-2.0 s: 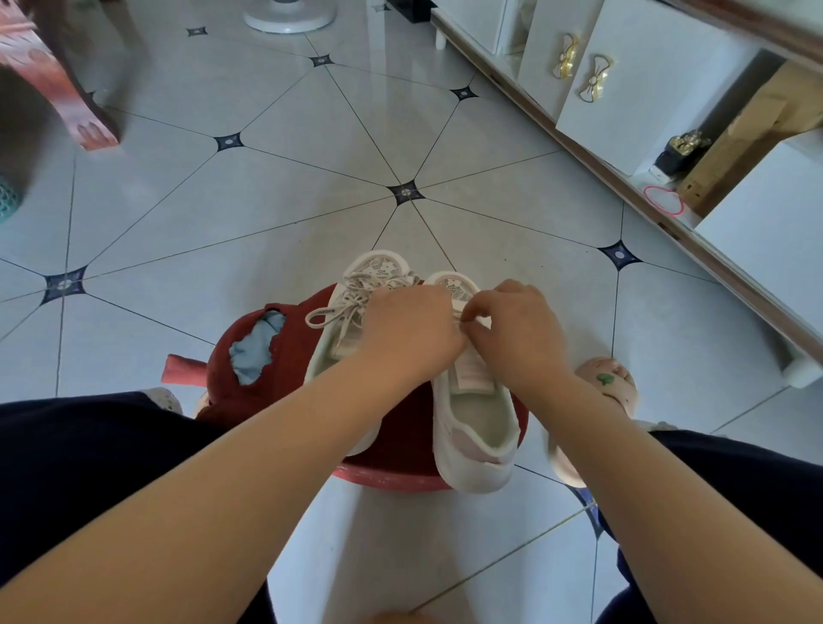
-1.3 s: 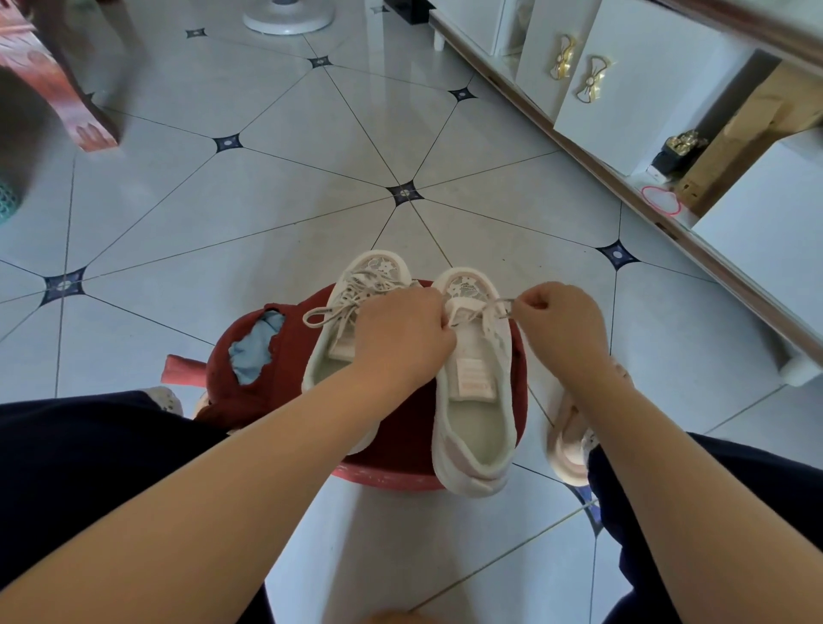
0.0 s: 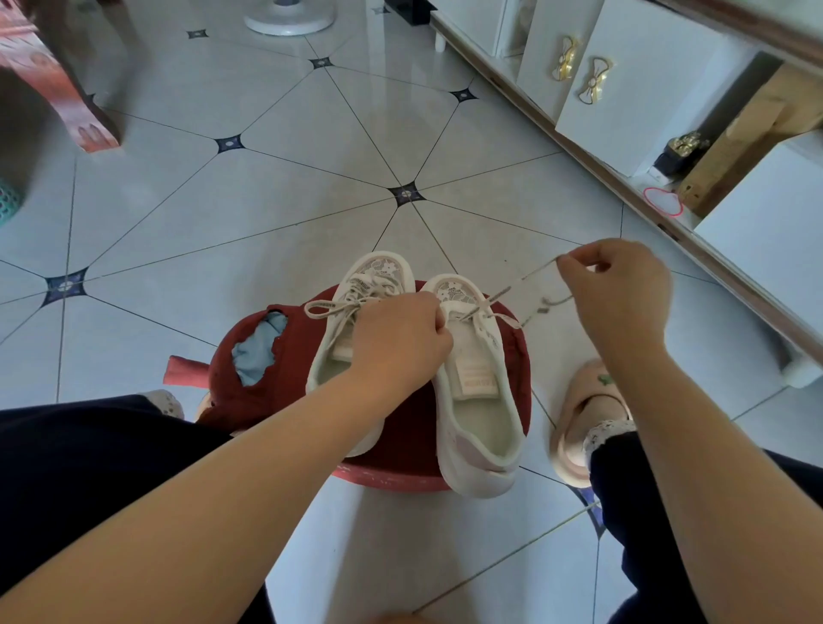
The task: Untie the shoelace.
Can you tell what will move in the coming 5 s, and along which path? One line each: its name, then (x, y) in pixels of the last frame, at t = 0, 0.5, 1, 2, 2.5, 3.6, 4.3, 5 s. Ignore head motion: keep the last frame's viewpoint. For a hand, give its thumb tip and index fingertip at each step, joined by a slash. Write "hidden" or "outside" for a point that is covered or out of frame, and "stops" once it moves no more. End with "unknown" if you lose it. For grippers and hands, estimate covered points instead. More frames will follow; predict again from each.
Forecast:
beige shoelace: (514, 296) (455, 319) (489, 304) (452, 307) (487, 321) (459, 307) (452, 308) (500, 310)
right hand: (569, 246)/(562, 253) (461, 306)/(463, 306) (477, 313)/(485, 289) (460, 311)/(468, 322) (493, 309)/(487, 311) (469, 296)/(468, 299) (455, 305)/(456, 307) (545, 257)/(539, 262)

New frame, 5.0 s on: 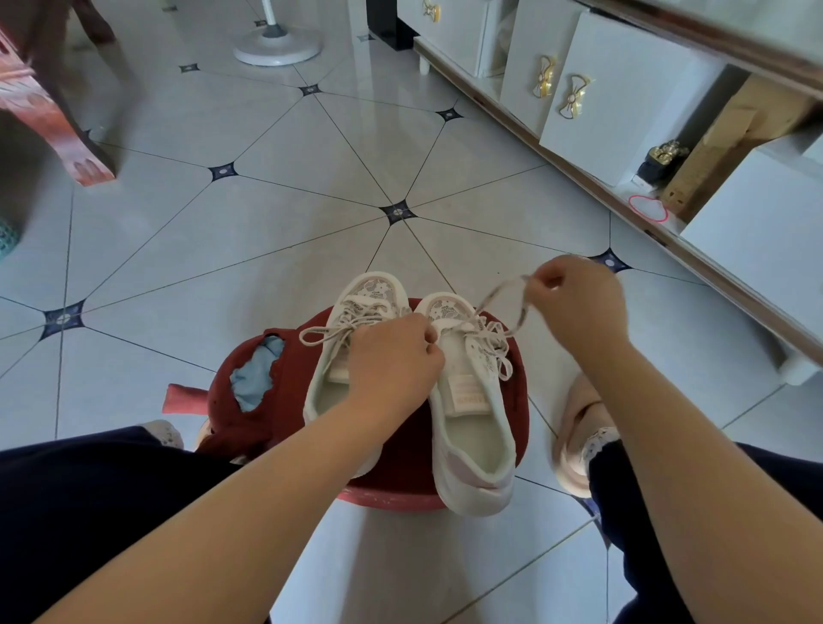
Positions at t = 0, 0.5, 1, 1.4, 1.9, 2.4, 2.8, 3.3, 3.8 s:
beige shoelace: (492, 324) (451, 324) (509, 318) (455, 324) (516, 341) (486, 336) (487, 329) (503, 338) (504, 333)
left hand: (430, 334)/(435, 332) (436, 332)/(439, 329) (427, 335)/(432, 331) (437, 332)/(437, 328) (432, 334)/(434, 331) (483, 333)/(466, 334) (472, 348)/(469, 358) stops
right hand: (533, 270)/(528, 276) (461, 313)/(469, 314) (618, 248)/(596, 255) (459, 322)/(450, 310) (532, 264)/(529, 276) (494, 312)/(478, 310) (501, 309)/(498, 316) (514, 315)/(512, 325) (529, 282)/(526, 307)

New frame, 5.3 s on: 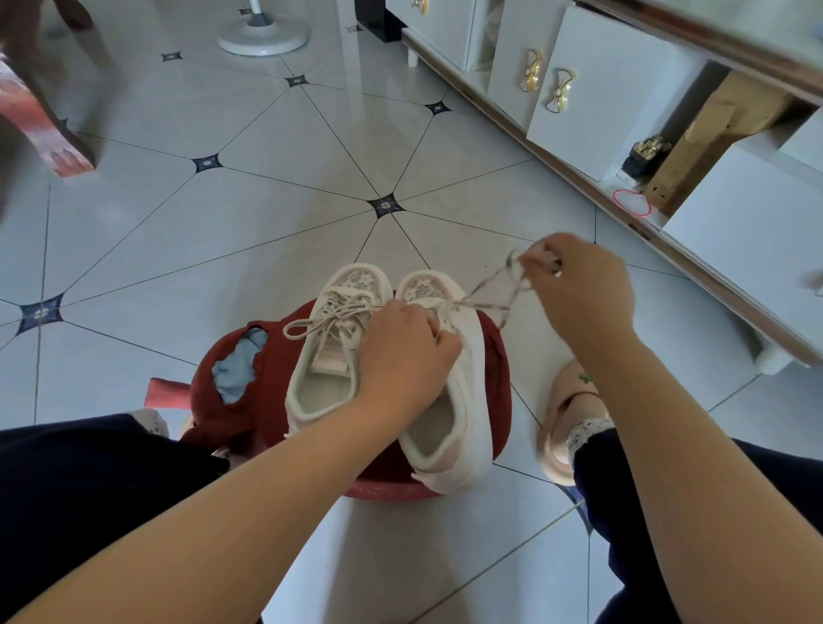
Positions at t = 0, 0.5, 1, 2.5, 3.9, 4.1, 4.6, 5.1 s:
white sneaker: (450, 392) (456, 394) (458, 393) (434, 390) (433, 396) stops
white sneaker: (332, 356) (332, 356) (332, 356) (332, 356) (332, 356) (336, 370) (331, 368) (325, 372)
beige shoelace: (492, 296) (569, 279) (481, 326) (425, 290) (392, 369) stops
beige shoelace: (332, 316) (332, 316) (332, 316) hidden (335, 317) (339, 317) (348, 297) (335, 318)
left hand: (440, 332)/(429, 357) (449, 331)/(433, 337) (454, 331)/(441, 339) (423, 240)/(434, 225) (299, 324)/(308, 325) (313, 332)/(323, 307) (333, 325)/(315, 323) (322, 311)/(309, 313)
right hand: (533, 249)/(529, 263) (629, 219)/(622, 204) (475, 316)/(478, 326) (454, 302)/(444, 302) (352, 304)/(335, 297) (343, 298)/(342, 295) (378, 190)/(371, 194) (315, 330)/(331, 325)

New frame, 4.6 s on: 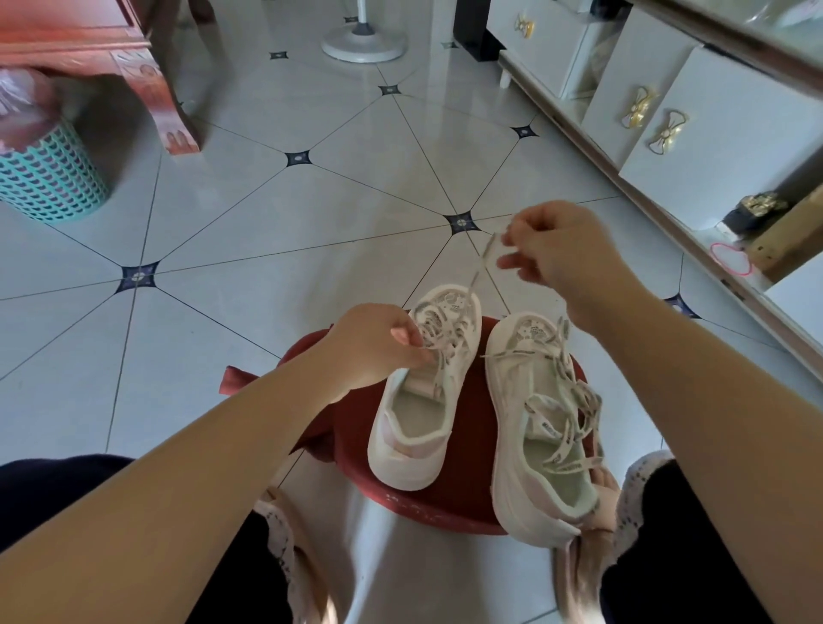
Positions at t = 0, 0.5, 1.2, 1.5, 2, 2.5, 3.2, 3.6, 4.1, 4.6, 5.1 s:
white sneaker: (422, 389) (417, 393) (405, 391) (405, 391) (406, 399) (406, 391) (404, 395) (404, 399) (406, 407) (405, 392) (402, 401)
beige shoelace: (453, 322) (435, 340) (418, 326) (420, 336) (430, 338) (402, 334) (416, 336) (425, 329) (434, 339) (381, 329) (409, 344)
left hand: (439, 349)/(424, 344) (430, 332)/(420, 334) (349, 301)/(359, 317) (356, 323)/(347, 336) (415, 356)/(419, 347) (355, 311)/(361, 318) (410, 337)/(413, 335) (412, 345)/(413, 357) (417, 366)/(431, 334) (305, 288)/(313, 297) (401, 346)/(389, 324)
right hand: (511, 223)/(505, 227) (420, 350)/(435, 348) (433, 339)/(428, 306) (466, 288)/(464, 280) (417, 369)/(438, 369) (430, 369)/(439, 368) (425, 369)/(440, 373) (428, 370)/(439, 373) (430, 372)/(443, 374) (431, 371)/(440, 371) (409, 348)/(415, 330)

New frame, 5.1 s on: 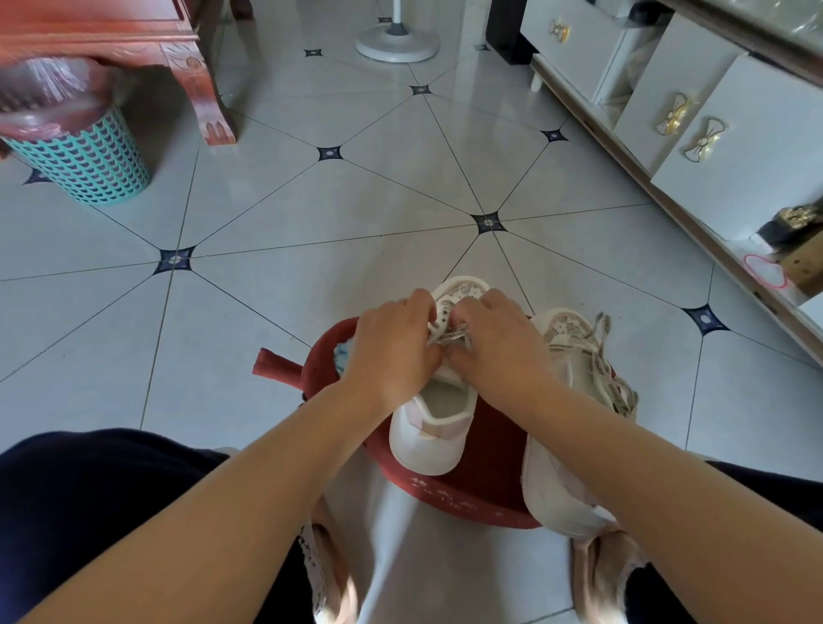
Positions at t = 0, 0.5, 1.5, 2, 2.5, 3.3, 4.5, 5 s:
beige shoelace: (449, 332) (456, 324) (461, 327) (468, 322) (423, 319) (460, 323) (418, 326) (414, 332)
left hand: (442, 333)/(431, 311) (420, 335)/(422, 330) (427, 331)/(421, 328) (448, 331)/(458, 315) (381, 299)/(387, 292) (456, 333)/(465, 322) (378, 305)/(380, 303) (409, 281)/(399, 304)
right hand: (450, 335)/(455, 318) (483, 338)/(464, 316) (482, 281)/(487, 290) (452, 347)/(468, 340) (474, 350)/(483, 348) stops

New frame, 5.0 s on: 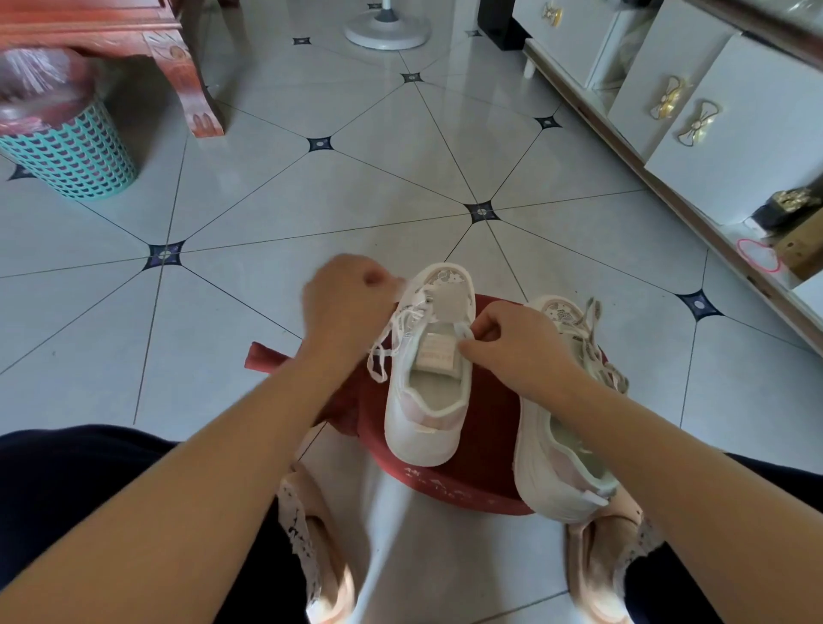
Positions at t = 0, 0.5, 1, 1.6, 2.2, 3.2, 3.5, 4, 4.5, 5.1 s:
beige shoelace: (403, 322) (442, 315) (456, 307) (481, 307) (520, 320) (398, 309) (451, 304) (385, 315) (425, 298) (451, 309)
left hand: (396, 270)/(386, 293) (428, 315)/(423, 305) (406, 311)/(407, 315) (411, 308)/(411, 304) (400, 312)/(406, 306) (368, 282)/(372, 294) (452, 287)/(455, 272) (335, 273)/(349, 264) (395, 261)/(401, 268) (461, 310)/(453, 290)
right hand: (459, 340)/(469, 339) (440, 315)/(438, 298) (483, 306)/(478, 291) (508, 282)/(503, 272) (575, 239)/(571, 248) (469, 326)/(469, 332) (463, 323)/(467, 330) stops

